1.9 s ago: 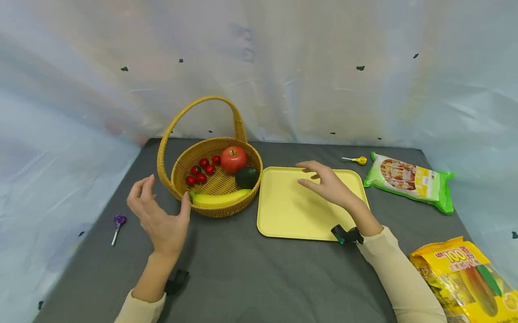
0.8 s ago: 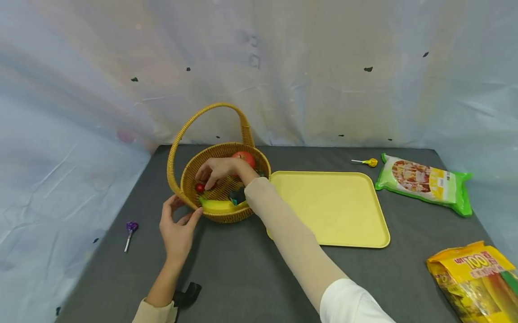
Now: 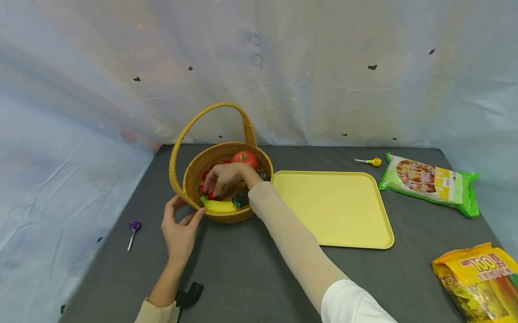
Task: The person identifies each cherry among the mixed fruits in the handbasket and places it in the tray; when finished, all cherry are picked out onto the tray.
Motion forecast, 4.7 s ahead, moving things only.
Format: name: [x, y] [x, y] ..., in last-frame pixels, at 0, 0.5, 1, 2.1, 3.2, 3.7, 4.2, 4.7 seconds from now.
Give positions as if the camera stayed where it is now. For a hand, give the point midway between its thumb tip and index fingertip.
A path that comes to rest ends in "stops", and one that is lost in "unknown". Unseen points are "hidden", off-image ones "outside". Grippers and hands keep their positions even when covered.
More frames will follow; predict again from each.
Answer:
red cherry: [212, 195] [215, 193] [268, 146] [284, 184] stops
right hand: [204, 194] [208, 196] [260, 148] [278, 181] [187, 176] [191, 184] [191, 192] [193, 195]

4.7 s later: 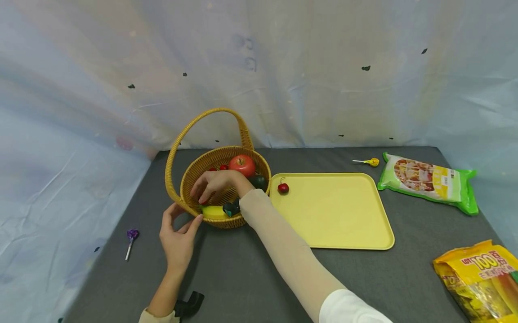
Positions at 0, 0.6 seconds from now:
right hand: [192, 200] [206, 178]

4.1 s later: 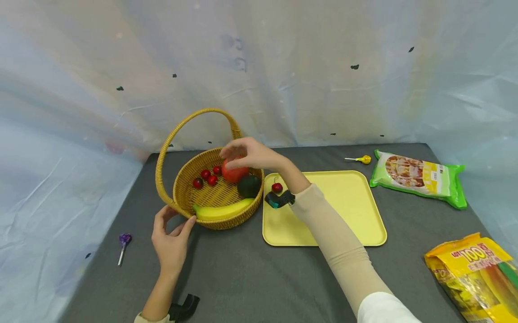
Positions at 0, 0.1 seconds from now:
right hand: [220, 161] [205, 164]

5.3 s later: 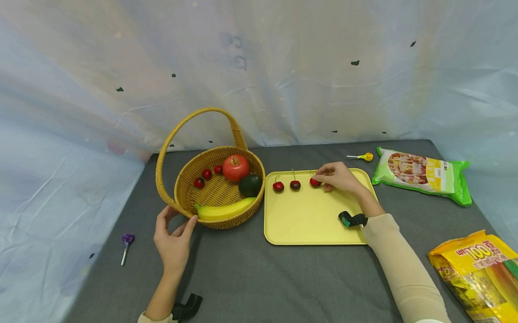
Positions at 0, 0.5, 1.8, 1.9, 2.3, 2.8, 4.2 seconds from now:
red cherry: [199, 182] [199, 182] [199, 182] [197, 188] [197, 191] [199, 199] [323, 163]
right hand: [312, 178] [302, 162] [183, 184] [184, 186] [186, 189] [192, 199] [319, 162]

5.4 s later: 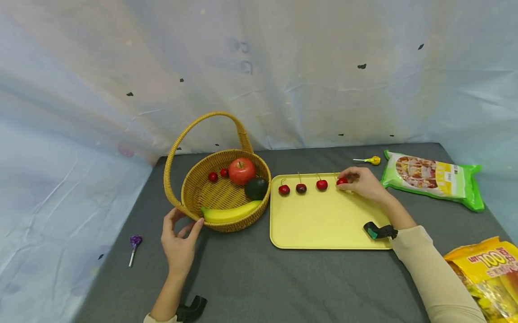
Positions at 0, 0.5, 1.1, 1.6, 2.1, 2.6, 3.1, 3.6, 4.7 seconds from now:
red cherry: [224, 172] [224, 172] [224, 172] [224, 172] [224, 172] [222, 181] [220, 188] hidden [298, 160]
right hand: [336, 182] [334, 182] [332, 183] [334, 172] [246, 154] [195, 172] [196, 181] [205, 201] [292, 161]

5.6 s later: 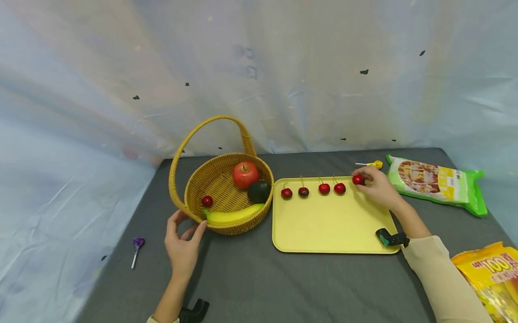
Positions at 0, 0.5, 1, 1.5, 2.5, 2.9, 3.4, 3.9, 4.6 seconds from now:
red cherry: [207, 201] [207, 201] [207, 201] [207, 201] [207, 201] [207, 201] [207, 202] [211, 206] [218, 187]
right hand: [352, 182] [351, 188] [352, 188] [326, 172] [197, 191] [196, 195] [196, 199] [200, 204] [209, 192]

